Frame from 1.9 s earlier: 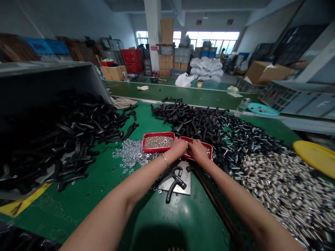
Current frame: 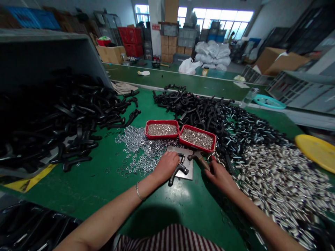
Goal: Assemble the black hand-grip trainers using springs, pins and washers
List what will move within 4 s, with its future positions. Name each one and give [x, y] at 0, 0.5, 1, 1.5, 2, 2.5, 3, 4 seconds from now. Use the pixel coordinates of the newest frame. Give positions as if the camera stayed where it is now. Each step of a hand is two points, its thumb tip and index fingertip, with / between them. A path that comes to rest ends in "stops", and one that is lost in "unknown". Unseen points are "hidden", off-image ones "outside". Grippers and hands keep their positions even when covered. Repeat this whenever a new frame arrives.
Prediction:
wooden-handled hammer: [205, 165] [200, 160] [207, 172] [214, 194] stops
red-handled screwdriver: [214, 159] [214, 159] [214, 159] [214, 161] [211, 150] [190, 146] [181, 147] [186, 148]
left hand: [179, 160]/[178, 162] [179, 169]/[179, 158] [179, 168]/[176, 151] [180, 169]/[178, 157] [178, 160]/[180, 154] [177, 164]/[178, 153] stops
right hand: [205, 170]/[208, 170] [203, 167]/[197, 157] [209, 174]/[206, 169] [216, 166]/[217, 166] [206, 151]/[206, 151] [187, 146]/[187, 148] [177, 149]/[181, 149] [183, 150]/[185, 150]

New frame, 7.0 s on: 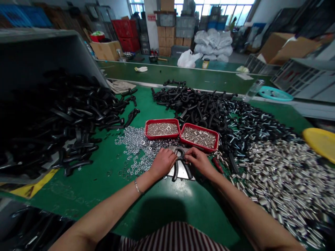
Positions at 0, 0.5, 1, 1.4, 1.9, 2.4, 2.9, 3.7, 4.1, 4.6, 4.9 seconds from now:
wooden-handled hammer: [222, 203] [222, 203] [222, 203] [222, 203] [222, 203] [222, 203] [222, 203] [222, 203] [219, 192] [213, 172] [188, 163]
left hand: [178, 158]/[175, 159] [176, 158]/[174, 160] [176, 157]/[174, 159] [179, 158]/[177, 159] [177, 158]/[177, 158] [177, 161]/[177, 160] [178, 166]/[176, 158] [177, 166]/[175, 157] [167, 144]/[168, 139] [154, 128]/[156, 128] [155, 127]/[156, 127]
right hand: [186, 156]/[187, 156] [179, 158]/[180, 159] [178, 158]/[180, 159] [180, 158]/[181, 160] [185, 165]/[177, 159] [185, 157]/[184, 158] [186, 160]/[187, 162] [181, 161]/[180, 162] [208, 180]/[212, 180] [213, 180]/[214, 182] [191, 165]/[194, 172]

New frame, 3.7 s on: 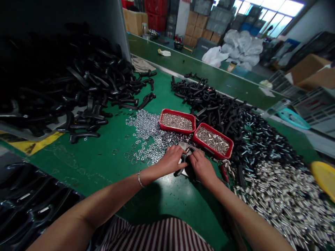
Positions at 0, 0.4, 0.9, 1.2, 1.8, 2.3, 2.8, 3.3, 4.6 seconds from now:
wooden-handled hammer: [226, 215] [223, 200] [223, 179] [202, 164] [215, 176] [216, 175] [216, 176] [215, 175] [208, 165]
left hand: [187, 163]/[186, 154] [183, 139]/[184, 134] [171, 119]/[171, 119] [172, 118]/[172, 118] [171, 118]/[172, 120] [190, 146]/[190, 146] [192, 146]/[191, 148] [192, 149]/[190, 150] [186, 167]/[180, 161]
right hand: [191, 159]/[189, 160] [216, 186]/[219, 187] [225, 189]/[223, 190] [206, 168]/[206, 175] [218, 174]/[209, 180] [216, 174]/[208, 178] [215, 174]/[208, 178] [214, 174]/[207, 177] [212, 172]/[212, 179]

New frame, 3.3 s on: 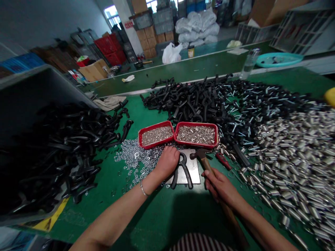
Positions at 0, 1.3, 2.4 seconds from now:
black hand-grip trainer: [181, 167] [180, 170] [96, 209]
wooden-handled hammer: [209, 170] [191, 166] [196, 202]
left hand: [177, 154]/[177, 156] [176, 177]/[170, 174] [131, 187]/[132, 186]
right hand: [205, 170]/[204, 176] [198, 171]/[204, 177] [213, 199]/[204, 190]

